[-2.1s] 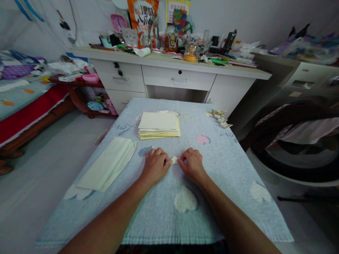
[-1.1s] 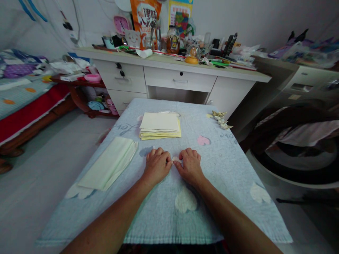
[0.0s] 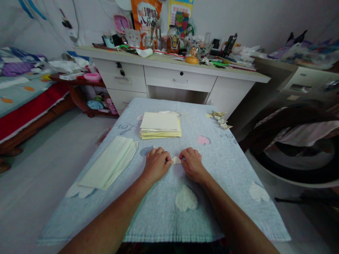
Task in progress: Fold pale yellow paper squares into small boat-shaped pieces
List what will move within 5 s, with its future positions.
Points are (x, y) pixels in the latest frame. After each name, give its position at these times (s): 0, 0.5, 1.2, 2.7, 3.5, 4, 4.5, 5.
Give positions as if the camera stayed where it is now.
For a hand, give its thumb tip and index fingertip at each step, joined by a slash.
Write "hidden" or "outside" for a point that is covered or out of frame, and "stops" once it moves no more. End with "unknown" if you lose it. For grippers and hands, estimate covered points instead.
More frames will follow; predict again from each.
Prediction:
right hand: (184, 160)/(180, 159) (185, 163)/(182, 161) (182, 162)/(182, 163) (177, 160)/(179, 158) (175, 161)/(179, 157) (180, 161)/(180, 158) (181, 161)/(179, 158) (177, 161)/(179, 158)

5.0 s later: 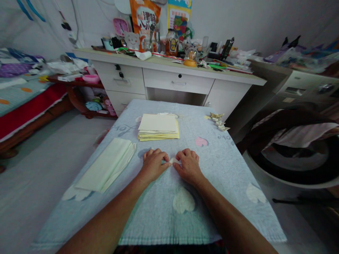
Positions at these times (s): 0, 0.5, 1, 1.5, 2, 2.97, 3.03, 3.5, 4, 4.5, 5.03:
left hand: (170, 164)/(167, 162) (169, 164)/(168, 163) (170, 164)/(170, 164) (175, 164)/(175, 165) (174, 163)/(173, 165) (175, 166)/(175, 168) (175, 167)/(175, 169) (174, 164)/(175, 167) (174, 165)/(174, 170) (173, 159)/(168, 158) (178, 166)/(175, 162)
right hand: (175, 163)/(177, 160) (178, 163)/(177, 160) (178, 164)/(177, 162) (175, 164)/(177, 166) (176, 163)/(178, 163) (178, 165)/(176, 168) (178, 165)/(176, 169) (177, 167)/(178, 164) (178, 165)/(177, 169) (177, 164)/(178, 161) (178, 162)/(180, 159)

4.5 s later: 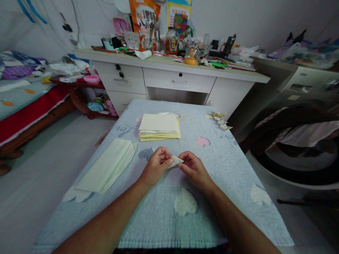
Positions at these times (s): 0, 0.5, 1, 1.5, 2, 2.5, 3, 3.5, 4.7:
left hand: (174, 159)/(169, 158) (179, 167)/(177, 163) (176, 165)/(176, 162) (174, 165)/(174, 161) (175, 165)/(175, 161) (175, 165)/(176, 160) (177, 165)/(176, 158) (177, 165)/(178, 157) (179, 166)/(174, 164)
right hand: (178, 165)/(179, 162) (179, 163)/(181, 159) (182, 161)/(183, 160) (183, 161)/(185, 166) (184, 160)/(186, 166) (183, 160)/(184, 166) (179, 163)/(181, 164) (181, 164)/(180, 161) (177, 163)/(178, 165)

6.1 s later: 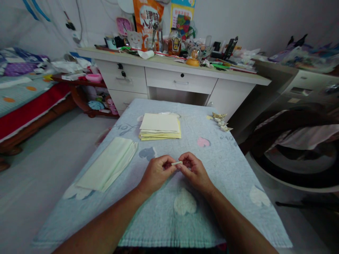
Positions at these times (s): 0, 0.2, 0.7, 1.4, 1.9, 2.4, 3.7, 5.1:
small folded pale yellow paper: (177, 163) (177, 164) (177, 164) (177, 168) (175, 168) stops
left hand: (178, 166)/(176, 167) (180, 166)/(175, 169) (180, 168)/(176, 169) (177, 165)/(175, 164) (172, 166)/(174, 168) (171, 171)/(173, 171) (172, 167)/(172, 169) (172, 167)/(170, 171)
right hand: (178, 165)/(180, 165) (178, 165)/(181, 168) (179, 165)/(181, 168) (178, 164)/(179, 164) (177, 173)/(174, 167) (175, 172)/(174, 168) (173, 168)/(172, 169) (174, 167)/(174, 169)

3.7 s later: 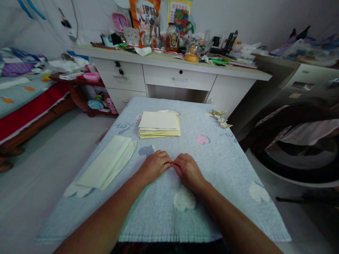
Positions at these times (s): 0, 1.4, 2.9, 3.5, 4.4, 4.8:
right hand: (173, 165)/(172, 166) (174, 165)/(174, 166) (175, 163)/(176, 164) (176, 162)/(177, 163) (176, 162)/(177, 161) (174, 165)/(173, 163)

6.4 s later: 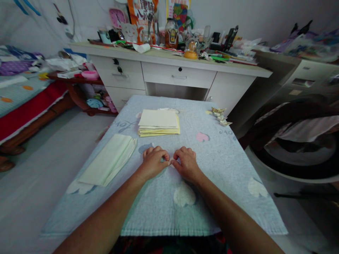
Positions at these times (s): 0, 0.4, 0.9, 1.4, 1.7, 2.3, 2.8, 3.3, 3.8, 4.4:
small folded pale yellow paper: (171, 163) (172, 164) (173, 163) (173, 160) (175, 158) (177, 155) (178, 157) (176, 156) (174, 160) (175, 162)
left hand: (170, 162)/(168, 162) (170, 162)/(168, 160) (171, 162)/(170, 157) (171, 163)/(174, 159) (174, 160)/(175, 155) (175, 155)/(173, 155) (175, 156)/(176, 156) (174, 157)/(175, 156) (169, 160)/(174, 161) (170, 162)/(172, 165)
right hand: (172, 161)/(174, 160) (174, 160)/(176, 157) (174, 161)/(176, 157) (176, 164)/(175, 159) (177, 161)/(176, 156) (175, 157)/(176, 158) (177, 160)/(177, 161) (176, 160)/(177, 162) (182, 161)/(177, 160) (181, 162)/(176, 162)

